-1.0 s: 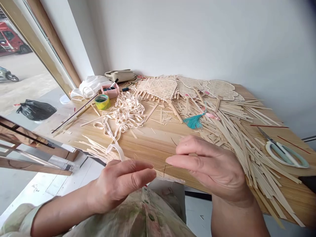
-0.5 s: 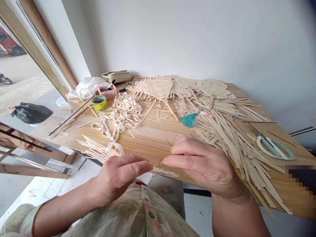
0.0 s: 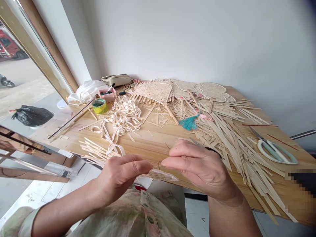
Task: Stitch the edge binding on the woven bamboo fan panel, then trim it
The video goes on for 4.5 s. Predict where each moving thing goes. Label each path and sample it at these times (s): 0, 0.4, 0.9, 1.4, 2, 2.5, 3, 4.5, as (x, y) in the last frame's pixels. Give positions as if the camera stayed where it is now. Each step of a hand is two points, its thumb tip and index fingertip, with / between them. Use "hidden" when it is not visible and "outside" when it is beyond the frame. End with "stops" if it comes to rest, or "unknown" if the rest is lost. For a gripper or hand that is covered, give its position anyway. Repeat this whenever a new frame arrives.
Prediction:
woven bamboo fan panel with white edge binding: (143, 172) (142, 175) (144, 173) (145, 172) (143, 172) (141, 172) (141, 172) (117, 177)
sewing needle with thread: (159, 166) (161, 154) (165, 146) (166, 146) (163, 147) (161, 147) (159, 148) hidden
left hand: (143, 172)/(154, 169) (157, 153)/(157, 156) (165, 147)/(161, 147) (166, 147)/(162, 148) (165, 148)/(161, 148) (163, 146)/(160, 149) (164, 148)/(156, 148) (154, 145)/(148, 144)
right hand: (169, 160)/(161, 168) (166, 151)/(162, 154) (169, 146)/(166, 148) (167, 145)/(167, 150) (162, 147)/(164, 151) (166, 148)/(161, 151) (161, 148)/(159, 153) (151, 168)/(147, 174)

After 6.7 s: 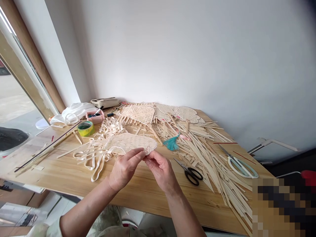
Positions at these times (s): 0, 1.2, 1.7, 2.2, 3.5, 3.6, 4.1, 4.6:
woven bamboo fan panel with white edge binding: (129, 144) (129, 143) (129, 143) (130, 144) (127, 138) (126, 138) (124, 134) (117, 128)
sewing needle with thread: (147, 152) (155, 154) (151, 155) (155, 151) (165, 147) (168, 147) (154, 140) (139, 131)
left hand: (139, 157)/(146, 153) (138, 153)/(144, 151) (140, 154)/(146, 151) (141, 155)/(147, 153) (133, 144)/(137, 144) (133, 145)/(137, 144) (129, 136)/(132, 135) (124, 127)/(128, 124)
right hand: (145, 158)/(144, 162) (158, 155)/(156, 157) (157, 158)/(152, 158) (157, 150)/(158, 153) (158, 151)/(161, 151) (160, 150)/(163, 150) (153, 144)/(154, 142) (143, 135)/(139, 131)

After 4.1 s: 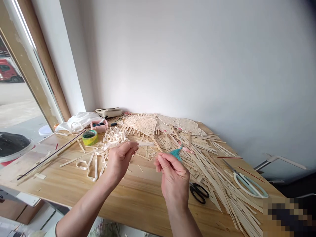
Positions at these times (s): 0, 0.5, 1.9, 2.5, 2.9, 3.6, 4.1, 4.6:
woven bamboo fan panel with white edge binding: (130, 145) (123, 139) (124, 140) (126, 143) (129, 148) (128, 147) (128, 154) (129, 153)
sewing needle with thread: (159, 153) (145, 143) (137, 143) (138, 148) (143, 152) (143, 155) (145, 152) (146, 149)
left hand: (135, 147)/(138, 146) (131, 139)/(134, 135) (132, 140)/(135, 140) (133, 144)/(137, 144) (138, 151)/(142, 151) (135, 156)/(141, 154) (138, 160)/(144, 160) (143, 160)/(146, 164)
right hand: (159, 157)/(160, 155) (149, 147)/(145, 143) (141, 148)/(135, 145) (142, 151)/(137, 150) (146, 154)/(142, 159) (143, 159)/(142, 163) (156, 164)/(154, 160) (145, 158)/(146, 159)

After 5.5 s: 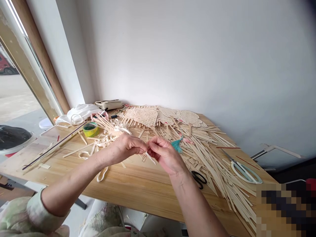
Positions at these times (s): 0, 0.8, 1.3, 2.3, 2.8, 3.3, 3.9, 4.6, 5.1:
woven bamboo fan panel with white edge binding: (131, 143) (133, 138) (134, 137) (131, 141) (131, 149) (128, 149) (128, 149) (130, 138) (130, 137)
sewing needle with thread: (148, 140) (153, 137) (167, 131) (160, 138) (150, 159) (146, 159) (144, 159) (151, 146) (150, 146)
left hand: (147, 151)/(149, 155) (146, 142)/(150, 147) (149, 140)/(151, 144) (140, 151)/(149, 151) (134, 161)/(142, 164) (132, 161)/(140, 164) (132, 161)/(140, 164) (143, 144)/(148, 150) (143, 141)/(147, 147)
right hand: (149, 142)/(150, 147) (155, 139)/(156, 139) (167, 135)/(167, 136) (166, 140)/(162, 140) (159, 157)/(151, 161) (155, 158)/(147, 161) (152, 158)/(146, 163) (159, 143)/(153, 148) (154, 142)/(151, 147)

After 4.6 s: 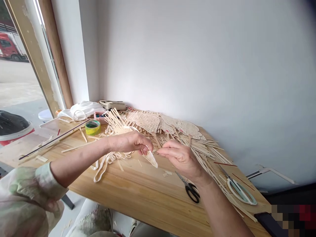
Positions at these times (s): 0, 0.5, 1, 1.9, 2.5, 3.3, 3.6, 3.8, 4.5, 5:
woven bamboo fan panel with white edge binding: (135, 142) (134, 141) (134, 140) (136, 140) (134, 140) (134, 140) (134, 140) (135, 139) (136, 139) (141, 139)
right hand: (163, 151)/(156, 155) (158, 149)/(154, 154) (153, 147)/(150, 152) (154, 152)/(150, 151) (153, 153)/(149, 152) (151, 153)/(149, 151) (151, 154)/(148, 152) (150, 153)/(149, 152) (150, 152)/(149, 152) (168, 171)/(164, 168)

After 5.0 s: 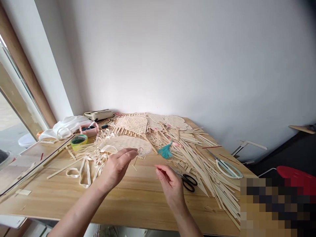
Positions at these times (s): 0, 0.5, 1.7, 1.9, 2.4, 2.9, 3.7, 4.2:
sewing needle with thread: hidden (138, 157) (143, 155) (145, 155) (144, 156) (148, 151) (150, 144) (140, 150)
left hand: (131, 158)/(138, 155) (134, 161)/(140, 156) (133, 158)/(138, 155) (133, 158)/(138, 154) (130, 154)/(136, 151) (127, 150)/(131, 147) (129, 153)/(133, 151) (127, 148)/(131, 145)
right hand: (158, 171)/(155, 169) (137, 161)/(134, 163) (146, 155)/(146, 157) (149, 149)/(148, 152) (142, 160)/(143, 160) (144, 156)/(146, 156) (150, 148)/(150, 148) (142, 152)/(141, 150)

